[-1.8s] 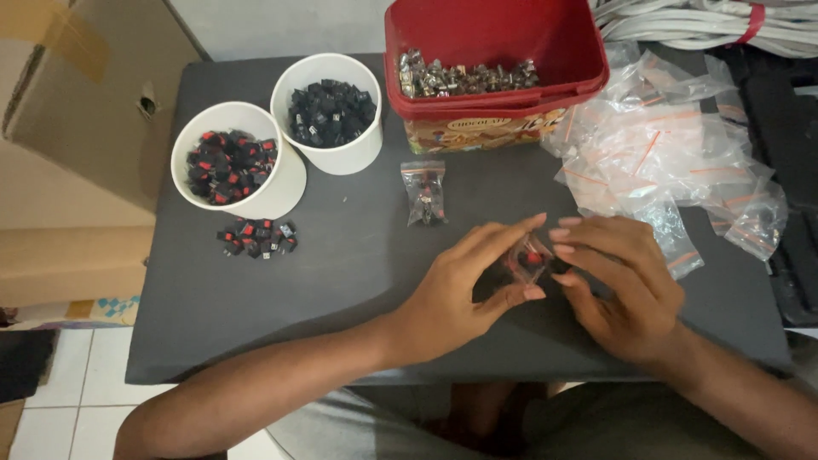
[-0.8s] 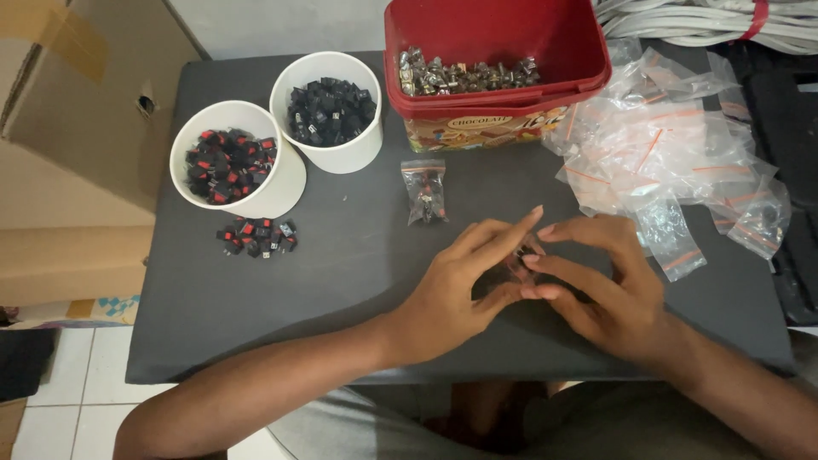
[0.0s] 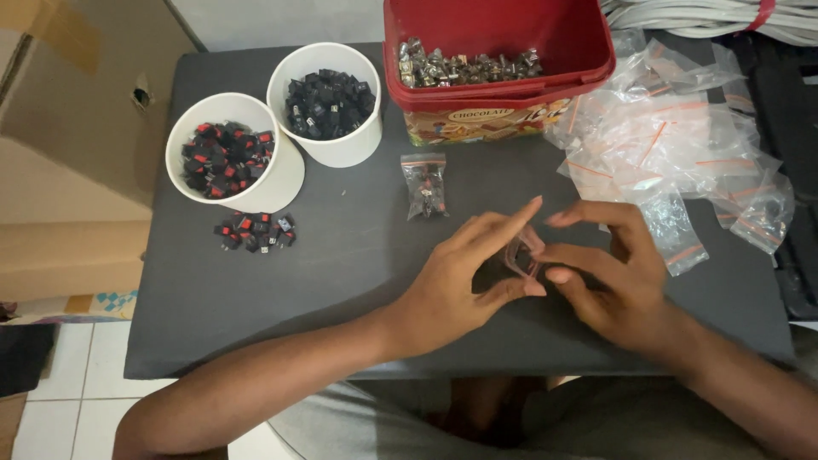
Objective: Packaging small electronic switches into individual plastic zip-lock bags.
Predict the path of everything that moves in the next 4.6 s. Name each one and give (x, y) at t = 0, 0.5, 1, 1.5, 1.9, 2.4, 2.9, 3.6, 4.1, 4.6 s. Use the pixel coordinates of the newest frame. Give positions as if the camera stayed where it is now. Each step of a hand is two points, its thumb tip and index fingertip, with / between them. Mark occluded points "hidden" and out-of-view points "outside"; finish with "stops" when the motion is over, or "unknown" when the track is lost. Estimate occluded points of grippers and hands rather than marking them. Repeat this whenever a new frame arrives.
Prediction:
clear zip-lock bag of switches: (523, 253) (519, 257) (524, 238) (527, 240) (525, 245) (534, 244) (525, 249) (520, 247) (525, 248) (531, 232)
left hand: (536, 287)/(536, 201) (527, 281)/(540, 205) (527, 256)/(536, 196) (519, 257)/(535, 226) (519, 258)/(540, 238) (527, 258)/(550, 223) (524, 256)/(548, 232) (521, 256)/(545, 223) (516, 250)/(533, 225) (529, 264)/(540, 215)
right hand: (555, 272)/(542, 251) (525, 299)/(524, 262) (561, 249)/(543, 237) (540, 263)/(545, 226) (541, 257)/(539, 240) (540, 259)/(552, 232) (545, 253)/(538, 240) (538, 261)/(522, 240) (536, 255)/(530, 241) (560, 236)/(553, 231)

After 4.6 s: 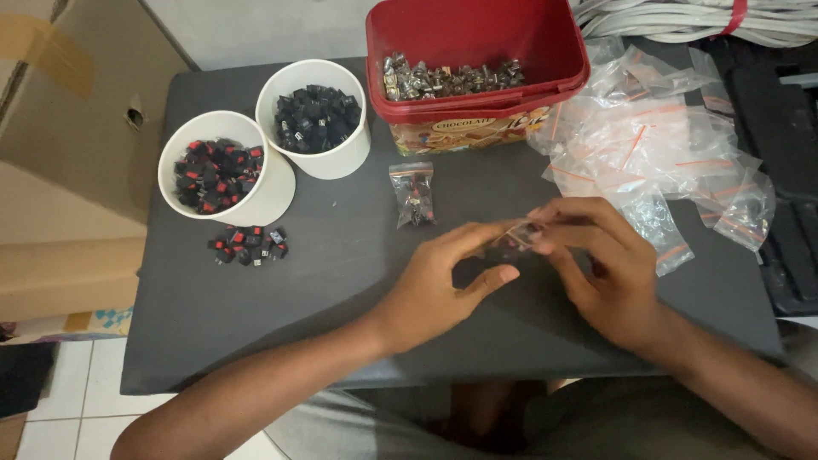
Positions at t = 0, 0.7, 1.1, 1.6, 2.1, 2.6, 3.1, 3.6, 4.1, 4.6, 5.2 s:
clear zip-lock bag of switches: (515, 239) (513, 261) (513, 254) (518, 258) (510, 257) (506, 256) (504, 260) (515, 244) (513, 244) (508, 251) (510, 266)
left hand: (514, 270)/(524, 221) (518, 274)/(522, 268) (507, 269)/(529, 244) (509, 271)/(532, 241) (501, 258)/(531, 244) (487, 242)/(530, 232) (489, 243)/(523, 234) (510, 255)/(506, 232) (496, 238)/(493, 237) (491, 252)/(487, 248) (506, 266)/(504, 258)
right hand: (544, 241)/(537, 237) (532, 263)/(529, 253) (535, 256)/(532, 244) (538, 261)/(535, 255) (536, 261)/(522, 255) (529, 267)/(523, 235) (527, 255)/(518, 250) (532, 245)/(533, 237) (534, 243)/(531, 232) (531, 252)/(525, 240) (531, 260)/(522, 251)

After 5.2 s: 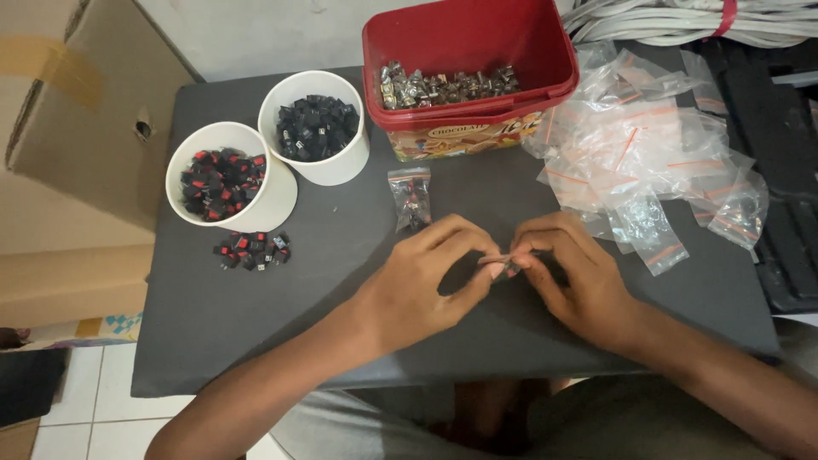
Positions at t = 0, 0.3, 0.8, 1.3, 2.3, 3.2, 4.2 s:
clear zip-lock bag of switches: (502, 266) (502, 266) (505, 270) (514, 258) (505, 247) (466, 289) (449, 198)
left hand: (497, 266)/(495, 258) (496, 264)/(496, 266) (492, 254)/(490, 265) (505, 258)/(498, 250) (491, 238)/(476, 235) (453, 315)/(444, 293) (434, 247)/(434, 207)
right hand: (524, 260)/(515, 251) (510, 264)/(508, 257) (528, 262)/(535, 263) (537, 238)/(537, 241) (495, 266)/(489, 250) (472, 316)/(476, 314) (464, 247)/(477, 206)

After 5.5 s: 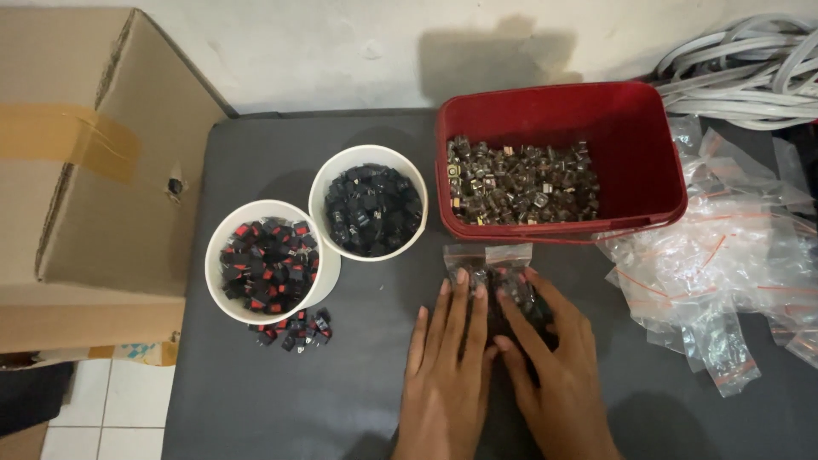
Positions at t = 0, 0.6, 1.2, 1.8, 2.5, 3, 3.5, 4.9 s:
small bunch of black and red switches: hidden hidden hidden (272, 354) (274, 372) (282, 385) (514, 383) (525, 363)
left hand: (492, 347)/(480, 289) (491, 345)/(485, 293) (384, 397)/(379, 370) (255, 413)/(246, 388) (262, 395)/(257, 377) (265, 416)/(264, 400) (499, 421)/(500, 397) (527, 406)/(523, 366)
right hand: (503, 339)/(500, 291) (502, 340)/(501, 289) (405, 372)/(387, 343) (298, 366)/(282, 352) (294, 378)/(278, 364) (291, 396)/(285, 387) (522, 390)/(526, 369) (542, 394)/(536, 366)

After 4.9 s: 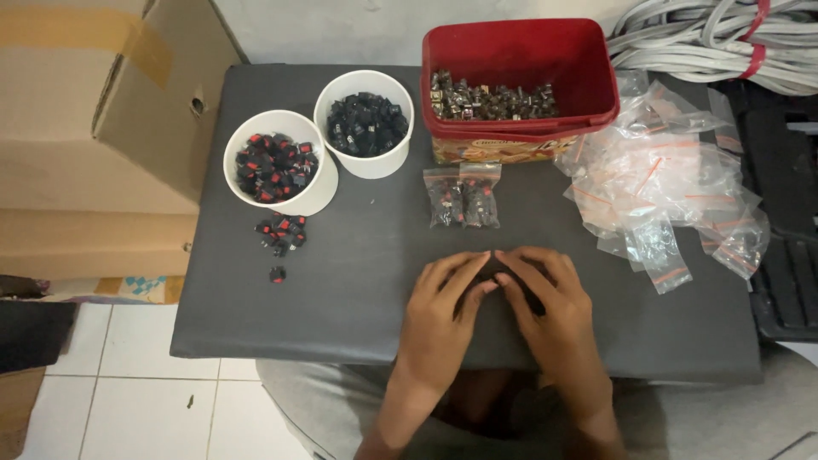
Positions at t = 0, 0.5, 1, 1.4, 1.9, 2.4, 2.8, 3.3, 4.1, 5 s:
small bunch of black switches: hidden hidden (255, 272) (271, 272) (352, 269) (512, 281) (514, 276) (509, 280) (493, 283) (493, 283)
small bunch of black and red switches: hidden hidden hidden hidden hidden hidden (293, 242) (293, 242) (293, 242) (264, 251)
left hand: (489, 284)/(487, 253) (290, 282)/(272, 256) (256, 288)/(245, 266) (260, 290)/(261, 276) (337, 285)/(340, 267) (495, 296)/(502, 277) (504, 292)/(511, 276) (493, 295)/(485, 252) (448, 284)/(434, 255) (251, 264)/(239, 236)
right hand: (503, 278)/(498, 251) (307, 262)/(300, 241) (269, 270)/(251, 251) (277, 272)/(272, 270) (371, 272)/(359, 260) (527, 287)/(522, 273) (525, 277)/(520, 268) (526, 276)/(507, 264) (453, 271)/(460, 239) (273, 262)/(257, 240)

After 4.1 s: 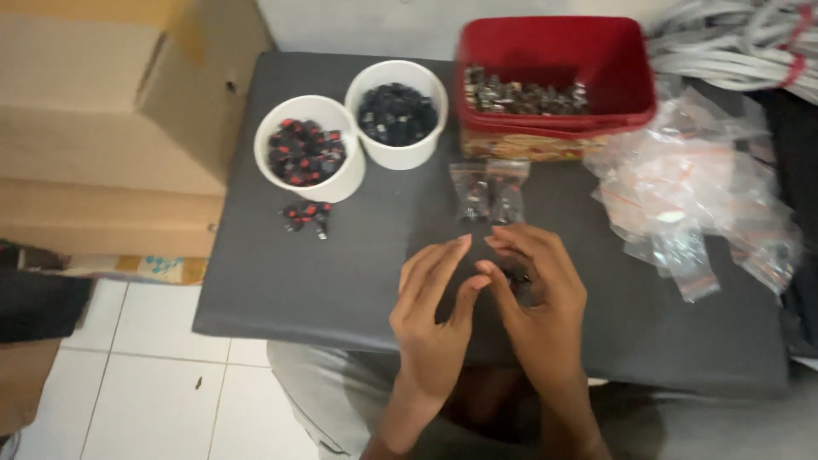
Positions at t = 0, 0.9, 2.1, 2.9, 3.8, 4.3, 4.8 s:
small bunch of black and red switches: (320, 226) (291, 233) (321, 249) (530, 261) (542, 272) (540, 276) (538, 278)
left hand: (479, 275)/(466, 245) (279, 245)/(268, 216) (296, 277)/(304, 245) (516, 279)/(529, 256) (541, 283)/(546, 251) (561, 306)/(538, 244) (542, 291)/(535, 246)
right hand: (484, 263)/(493, 230) (302, 243)/(286, 221) (318, 255)/(306, 240) (526, 271)/(531, 257) (553, 275)/(546, 263) (557, 275)/(546, 263) (553, 287)/(545, 264)

